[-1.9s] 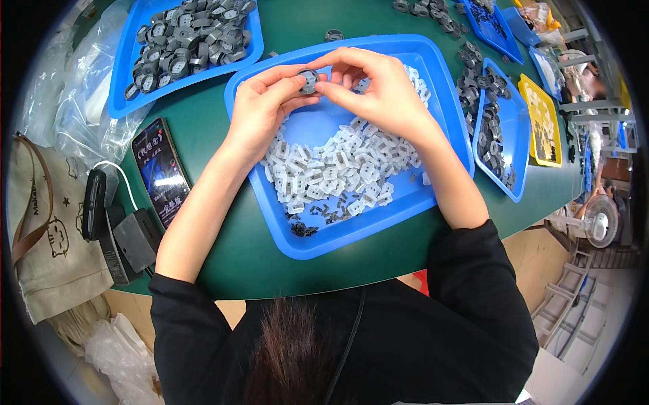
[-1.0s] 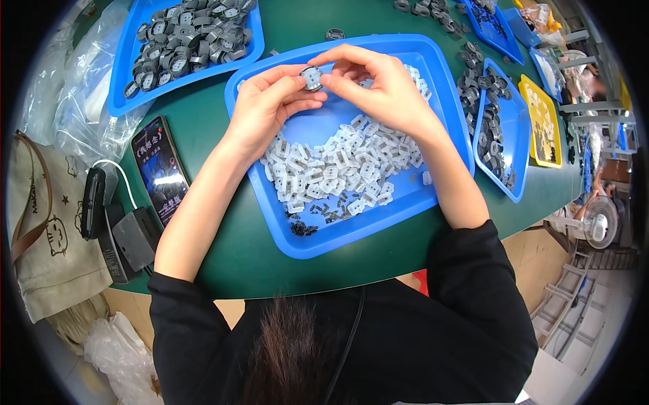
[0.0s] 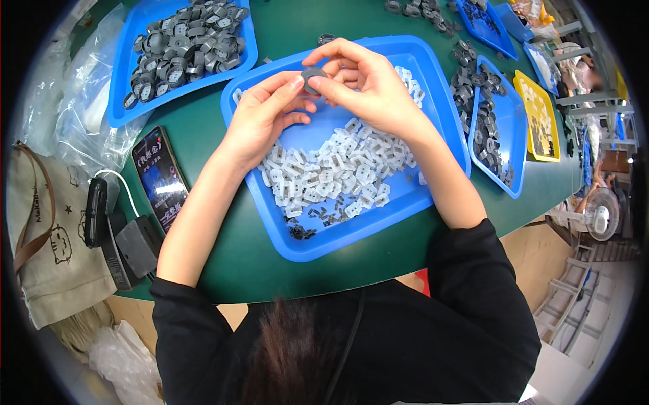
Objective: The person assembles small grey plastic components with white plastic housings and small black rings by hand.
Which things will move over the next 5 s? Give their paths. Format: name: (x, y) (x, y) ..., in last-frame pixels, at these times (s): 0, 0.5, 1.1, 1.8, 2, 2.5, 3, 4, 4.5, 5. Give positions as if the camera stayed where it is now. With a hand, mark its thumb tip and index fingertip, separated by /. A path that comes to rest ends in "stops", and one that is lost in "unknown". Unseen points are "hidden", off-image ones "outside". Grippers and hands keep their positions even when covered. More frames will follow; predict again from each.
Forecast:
grey round housing with white insert: (313, 80) (165, 2) hidden hidden hidden hidden hidden hidden hidden hidden
grey round plastic housing: (327, 38) (328, 26) (330, 16) (268, 84) (276, 78) (288, 72) (295, 79) (302, 80) (291, 75) (292, 77)
white plastic insert: hidden hidden hidden (351, 92) (339, 86) (298, 68) (317, 65) (299, 73) (298, 76) (298, 79)
left hand: (294, 82)/(312, 79) (273, 66)/(302, 77) (240, 64)/(260, 60) (258, 74)/(283, 55) (262, 69)/(283, 54) (285, 77)/(290, 56) (295, 91)/(292, 70) (292, 83)/(300, 65) (280, 76)/(287, 63) (284, 77)/(293, 64)
right hand: (316, 85)/(312, 67) outside (315, 30)/(319, 15) (352, 85)/(355, 77) (359, 89)/(358, 85) (315, 77)/(306, 66) (324, 68)/(318, 60) (308, 74)/(304, 63) (311, 83)/(302, 67) (308, 81)/(301, 64)

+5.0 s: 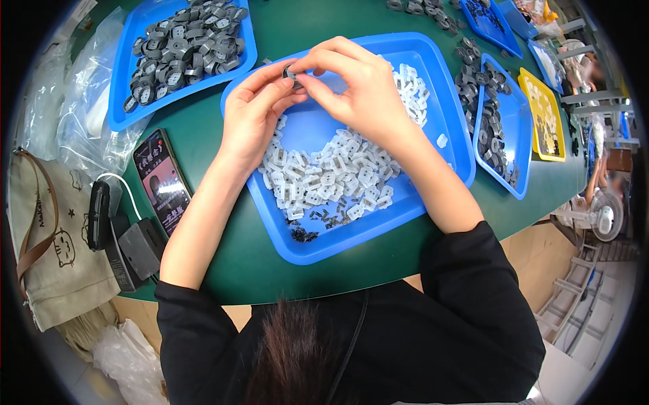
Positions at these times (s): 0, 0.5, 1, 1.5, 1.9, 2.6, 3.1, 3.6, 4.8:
grey round plastic housing: (292, 77) (296, 81) (286, 86) (290, 87) (288, 89) (291, 89) (289, 91) (296, 80) (299, 74)
white plastic insert: (298, 79) (298, 82) (287, 88) (291, 89) (289, 91) (292, 91) (295, 86) (297, 81) hidden
left hand: (284, 77)/(294, 63) (290, 82)/(296, 65) (281, 81)/(288, 76) (292, 84)/(294, 76) (293, 86)/(294, 81) (287, 80)/(294, 76) (287, 83)/(293, 82) (286, 79)/(297, 71) (275, 73)/(303, 72)
right hand: (308, 81)/(300, 64) (309, 79)/(306, 69) (305, 88)/(299, 73) (309, 88)/(302, 76) (305, 93)/(298, 81) (307, 90)/(301, 77) (303, 96)/(298, 84) (314, 82)/(304, 65) (311, 73)/(301, 62)

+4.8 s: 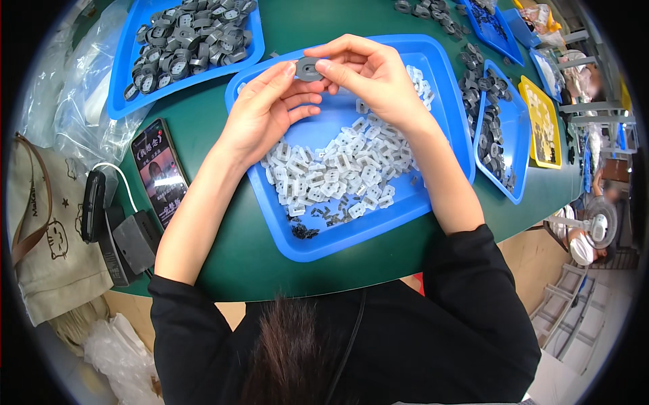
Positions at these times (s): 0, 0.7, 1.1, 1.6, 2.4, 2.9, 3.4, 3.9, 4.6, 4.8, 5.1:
grey round plastic housing: hidden hidden hidden hidden hidden hidden hidden (273, 62) (273, 55) (274, 58) (292, 70)
white plastic insert: hidden hidden hidden hidden hidden hidden hidden hidden (294, 116) (313, 67) (309, 58)
left hand: (284, 67)/(312, 68) (295, 67)/(315, 76) (294, 67)/(314, 78) (287, 62)/(309, 67) (259, 51)/(288, 52) (233, 60)/(258, 60) (250, 59)/(267, 55) (256, 60)/(269, 44) (254, 51)/(268, 37) (246, 51)/(281, 41) (269, 53)/(306, 55)
right hand: (321, 68)/(311, 57) (334, 80)/(320, 72) (337, 84)/(314, 69) (305, 61)/(297, 58) outside (353, 60)/(359, 48) (289, 38)/(293, 34) (300, 122)/(291, 103) (308, 120)/(310, 107) (318, 84)/(324, 71) (311, 70)/(304, 54)

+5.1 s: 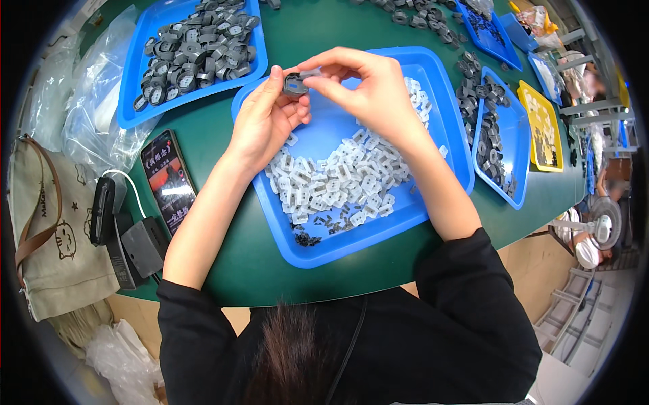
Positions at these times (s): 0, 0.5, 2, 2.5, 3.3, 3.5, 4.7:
grey round plastic housing: (294, 85) (294, 80) (290, 102) (284, 101) (292, 91) stops
white plastic insert: (309, 74) (312, 76) (292, 102) (286, 101) (293, 92) (294, 94) hidden
left hand: (272, 69)/(307, 71) (271, 70)/(301, 64) (274, 70)/(306, 97) (266, 73)/(300, 91) (288, 88)/(306, 78) (288, 87)/(304, 82) (295, 89)/(308, 84)
right hand: (312, 85)/(305, 70) (318, 87)/(307, 67) (303, 102)/(301, 95) (299, 108)/(296, 98) (307, 89)/(307, 74) (304, 94)/(307, 80) (314, 84)/(305, 83)

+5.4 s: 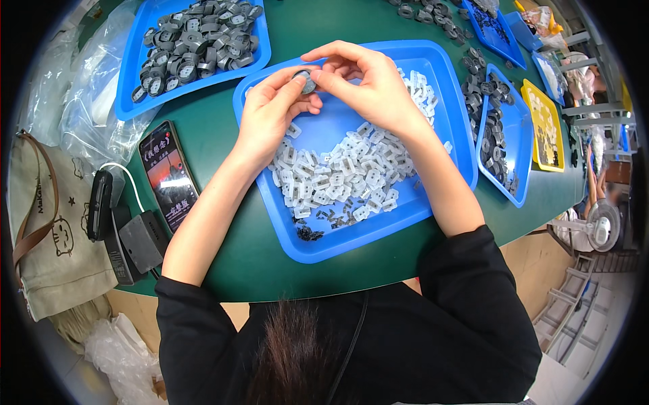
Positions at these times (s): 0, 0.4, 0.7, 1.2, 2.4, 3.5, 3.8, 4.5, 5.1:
white plastic insert: hidden hidden hidden hidden hidden hidden hidden (314, 89) (325, 97)
bunch of grey plastic housings: hidden hidden hidden hidden hidden hidden hidden (421, 2) outside
left hand: (299, 77)/(315, 69) (300, 80)/(315, 73) (312, 87)/(322, 77) (303, 77)/(313, 69) (318, 97)/(309, 73) (294, 77)/(290, 66) (296, 81)/(292, 69) (320, 97)/(324, 84) (322, 104)/(333, 95)
right hand: (319, 75)/(311, 67) (317, 83)/(313, 71) (314, 89)/(325, 78) (322, 75)/(312, 62) (318, 76)/(311, 63) (352, 48)/(358, 45) (365, 71)/(376, 63) (398, 10)/outside outside

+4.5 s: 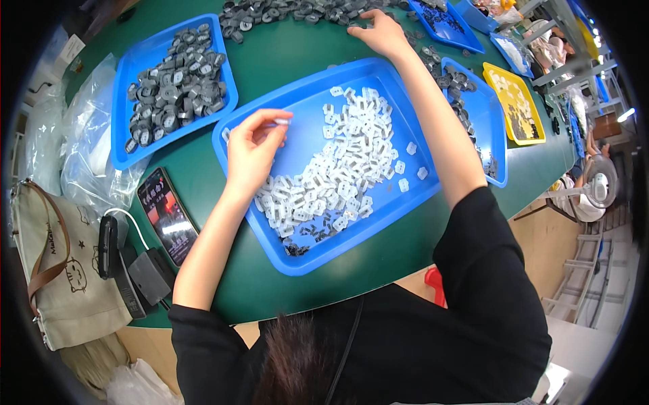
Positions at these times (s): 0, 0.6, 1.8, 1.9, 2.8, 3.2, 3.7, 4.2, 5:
white plastic insert: (281, 122) (292, 127) (275, 109) (272, 109) (270, 105) (269, 113) (271, 110) (277, 102) (278, 108)
grey round plastic housing: hidden hidden (269, 94) (270, 98) (266, 100) (266, 109) (269, 107) (271, 111) (277, 116)
bunch of grey plastic housings: (367, 18) (318, 18) (309, 53) stops
left hand: (287, 128)/(289, 116) (291, 133)/(299, 124) (263, 112)/(262, 94) (258, 109)/(263, 95) (262, 110)/(262, 91) (251, 105)/(264, 92) (254, 106)/(269, 91) (249, 103)/(275, 98) (257, 105)/(282, 105)
right hand: (348, 32)/(365, 14) (305, 10)/outside (288, 110)/(277, 99) (286, 111)/(277, 101) (286, 109)/(285, 98) (285, 119)/(285, 111) (284, 111)/(279, 100) (287, 104)/(284, 95) (282, 110)/(276, 95)

